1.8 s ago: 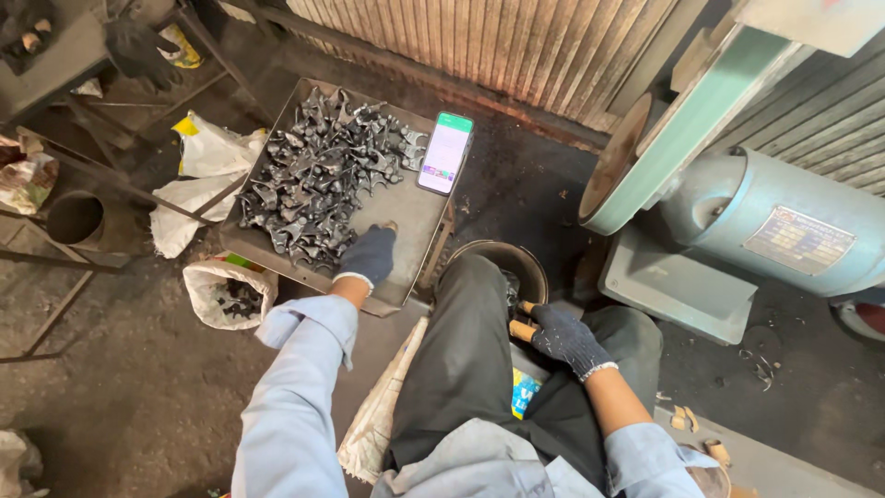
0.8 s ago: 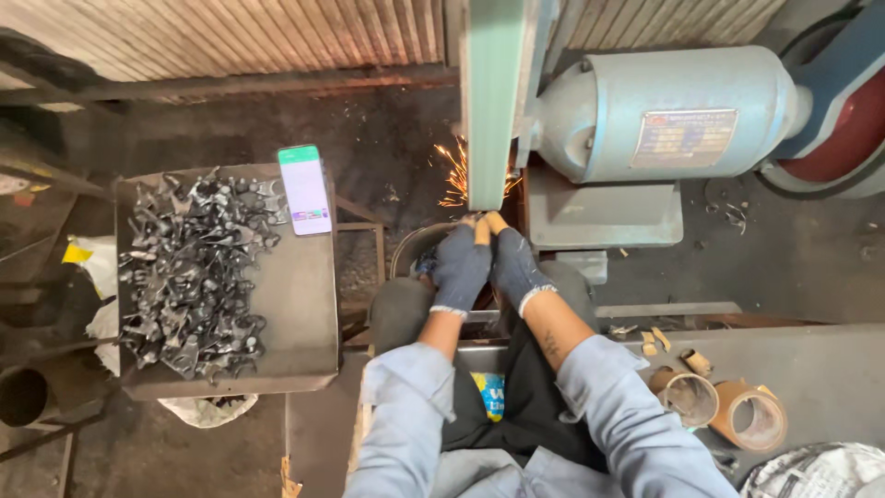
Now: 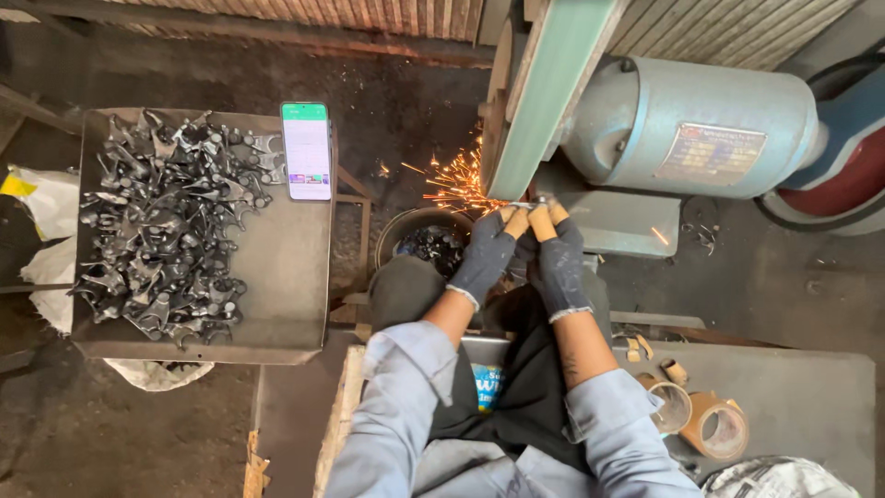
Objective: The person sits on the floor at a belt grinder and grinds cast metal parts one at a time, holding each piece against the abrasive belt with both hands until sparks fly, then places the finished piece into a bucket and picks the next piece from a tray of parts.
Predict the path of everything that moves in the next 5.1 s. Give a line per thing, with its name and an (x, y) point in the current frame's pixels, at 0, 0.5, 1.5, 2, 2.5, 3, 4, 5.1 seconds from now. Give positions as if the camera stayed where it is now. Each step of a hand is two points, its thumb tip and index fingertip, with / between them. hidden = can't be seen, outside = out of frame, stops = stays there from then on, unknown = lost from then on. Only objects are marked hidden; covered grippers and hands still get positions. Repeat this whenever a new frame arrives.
forked cast metal part: (526, 205) (494, 204) (495, 206) (512, 208) (505, 233) (499, 216) (497, 211) (517, 211)
left hand: (525, 218)/(532, 218) (490, 225)/(485, 216) (493, 218)/(499, 211) (511, 214)/(504, 214) (497, 261)/(502, 219) (499, 229)/(509, 224) (499, 220)/(508, 223) (515, 235)/(518, 245)
right hand: (540, 207)/(533, 202) (496, 212)/(487, 210) (505, 210)/(494, 207) (524, 215)/(510, 211) (507, 256)/(509, 231) (490, 231)/(491, 216) (487, 227)/(483, 220) (525, 221)/(514, 229)

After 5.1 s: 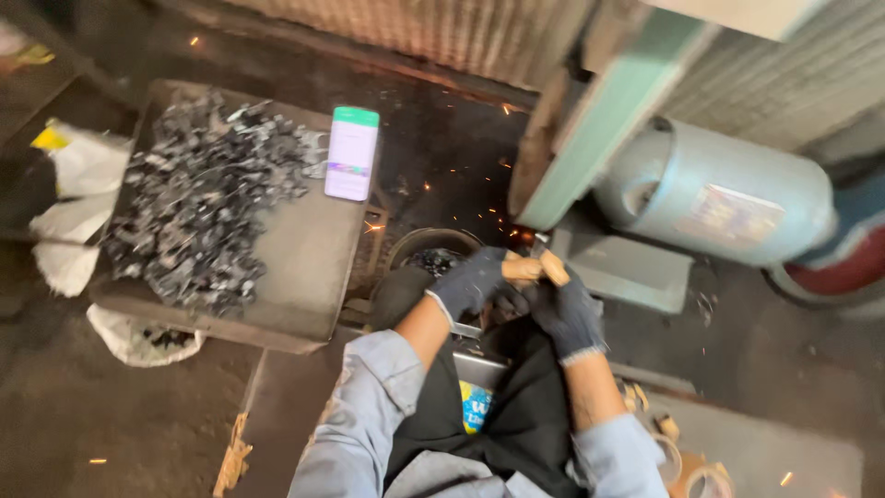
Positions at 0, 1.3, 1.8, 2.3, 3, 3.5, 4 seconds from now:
forked cast metal part: hidden hidden hidden (460, 277) (484, 279) (497, 243) (521, 237)
left hand: (531, 267)/(532, 277) (298, 256)/(298, 258) (325, 267)/(327, 265) (439, 278)/(432, 259) (488, 281)/(474, 281) (499, 253)/(501, 249) (524, 244)/(526, 242)
right hand: (543, 255)/(531, 261) (468, 340)/(476, 319) (457, 339)/(463, 316) (480, 291)/(471, 274) (504, 288)/(484, 287) (516, 243)/(499, 245) (536, 245)/(527, 243)

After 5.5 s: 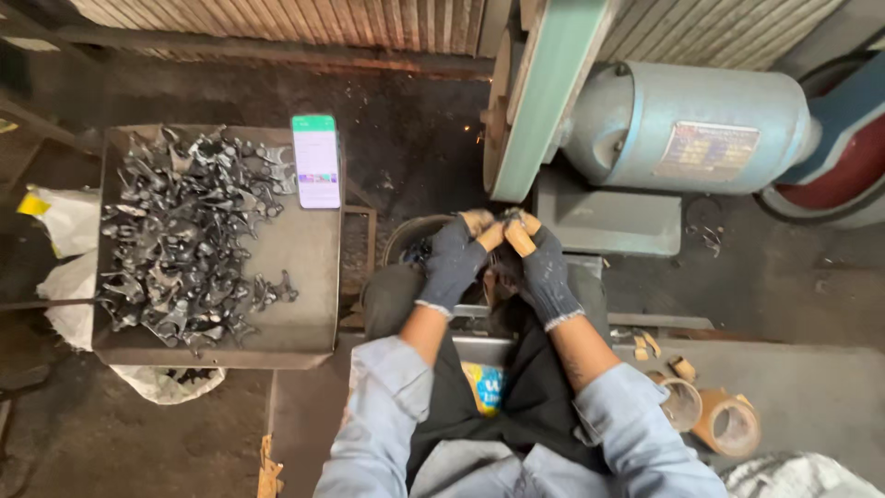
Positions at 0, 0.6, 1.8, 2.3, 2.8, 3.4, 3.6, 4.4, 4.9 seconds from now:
forked cast metal part: (506, 217) (515, 210) (511, 239) (513, 247) (503, 225) (498, 212) (498, 213) hidden hidden
forked cast metal part: (278, 290) (278, 290) (278, 290) (278, 290) (278, 290) (278, 290) (278, 290) (278, 290) (422, 257)
left hand: (504, 226)/(505, 219) (517, 215)/(510, 216) (504, 266)/(510, 231) (514, 271)/(516, 244) (500, 246)/(513, 229) (503, 247)/(502, 238) (497, 241)/(500, 239) (371, 261)/(368, 249) (432, 275)/(423, 252)
right hand: (510, 227)/(502, 221) (527, 214)/(512, 215) (498, 268)/(504, 233) (513, 264)/(500, 245) (508, 224)/(497, 228) (502, 217)/(492, 213) (503, 214)/(492, 221) (522, 246)/(525, 231) (455, 297)/(470, 250)

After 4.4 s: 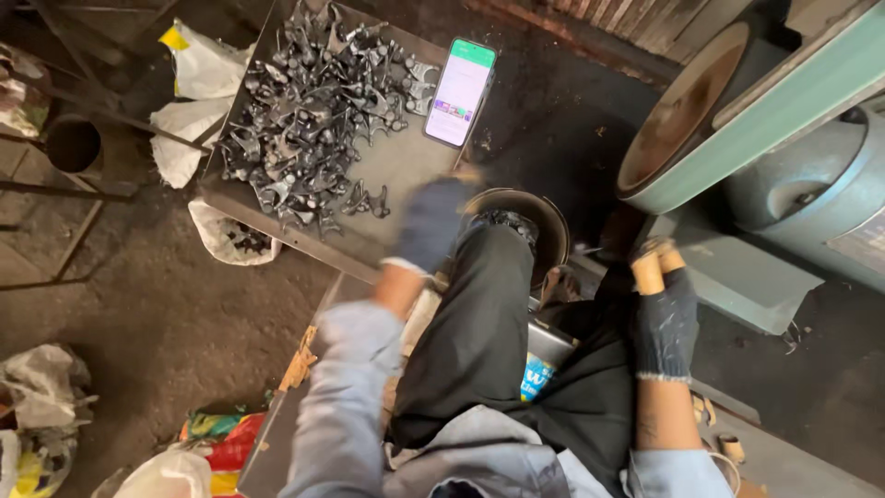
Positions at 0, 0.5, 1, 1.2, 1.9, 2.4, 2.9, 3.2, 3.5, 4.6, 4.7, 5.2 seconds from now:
forked cast metal part: (369, 202) (528, 230) (604, 253) (606, 214) (619, 214) (620, 250) (620, 216) (619, 214) (623, 224) (565, 281) (556, 284) (561, 264)
left hand: (472, 212)/(473, 200) (525, 251)/(525, 225) (594, 257)/(585, 267) (609, 216)/(586, 221) (608, 224)/(608, 220) (603, 262)/(597, 245) (598, 239)/(598, 226) (603, 227)/(598, 215) (610, 232)/(614, 226) (452, 142)/(450, 120) (448, 127)/(444, 110) (535, 223)/(538, 187)
right hand: (633, 261)/(640, 247) (536, 281)/(570, 242) (608, 261)/(587, 248) (612, 223)/(594, 207) (628, 227)/(618, 223) (617, 249)/(642, 230) (619, 220)/(612, 228) (628, 223)/(605, 213) (629, 231)/(620, 221) (562, 291)/(569, 273) (548, 294)/(561, 274) (569, 269)/(571, 258)

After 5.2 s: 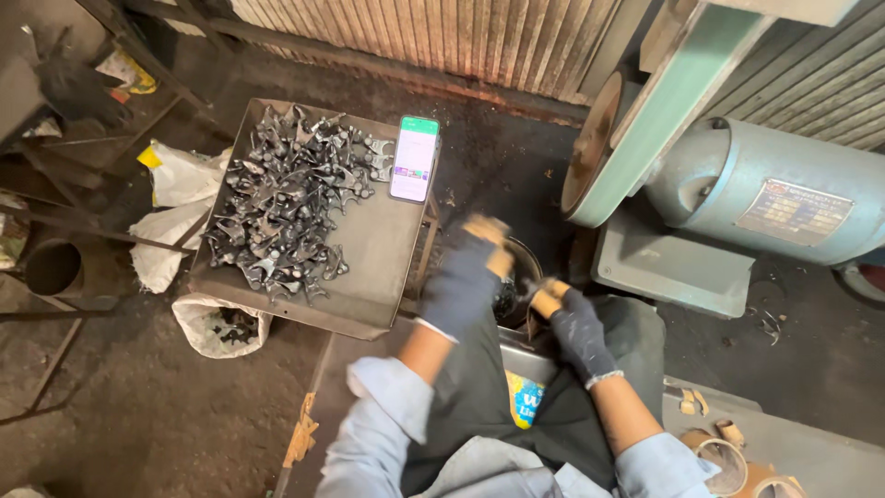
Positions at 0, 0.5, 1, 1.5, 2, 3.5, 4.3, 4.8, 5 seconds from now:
forked cast metal part: (530, 292) (580, 282) (570, 246) (579, 288) (575, 248) (605, 241) hidden hidden hidden
left hand: (498, 259)/(494, 228) (577, 306)/(589, 279) (574, 266)/(584, 253) (589, 319)/(590, 274) (571, 258)/(578, 261) (598, 262)/(594, 256) (363, 271)/(368, 261) (423, 259)/(413, 243) (533, 306)/(524, 269)
right hand: (539, 296)/(539, 286) (584, 299)/(576, 271) (565, 260)/(561, 251) (588, 295)/(563, 289) (564, 259)/(560, 258) (617, 237)/(605, 240) (510, 338)/(518, 312) (506, 323)/(509, 299) (537, 285)/(532, 271)

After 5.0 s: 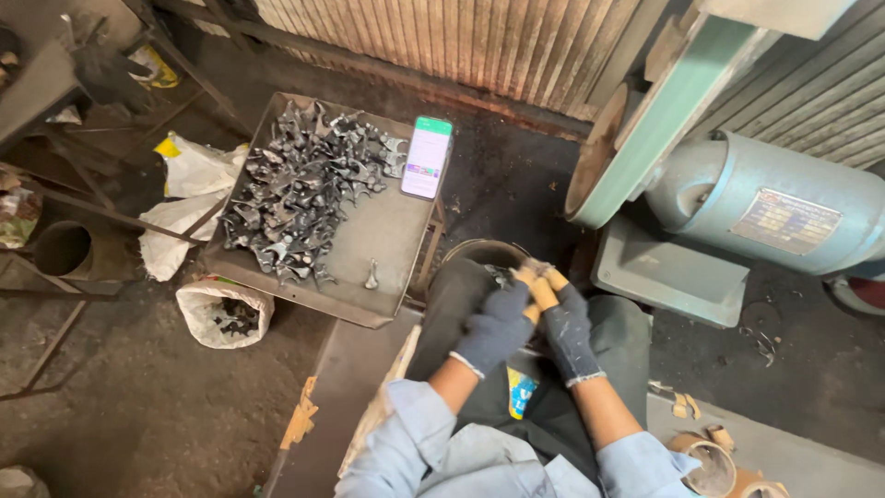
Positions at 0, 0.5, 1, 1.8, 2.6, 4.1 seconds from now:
forked cast metal part: (514, 277) (553, 299) (557, 245) (606, 248) (575, 250) (567, 277)
left hand: (533, 306)/(526, 271) (550, 309)/(539, 304) (557, 256)/(550, 252) (601, 264)/(602, 264) (564, 269)/(560, 264) (567, 301)/(568, 279)
right hand: (538, 286)/(534, 273) (564, 301)/(547, 288) (569, 244)/(550, 248) (619, 248)/(613, 244) (577, 248)/(574, 256) (569, 284)/(573, 284)

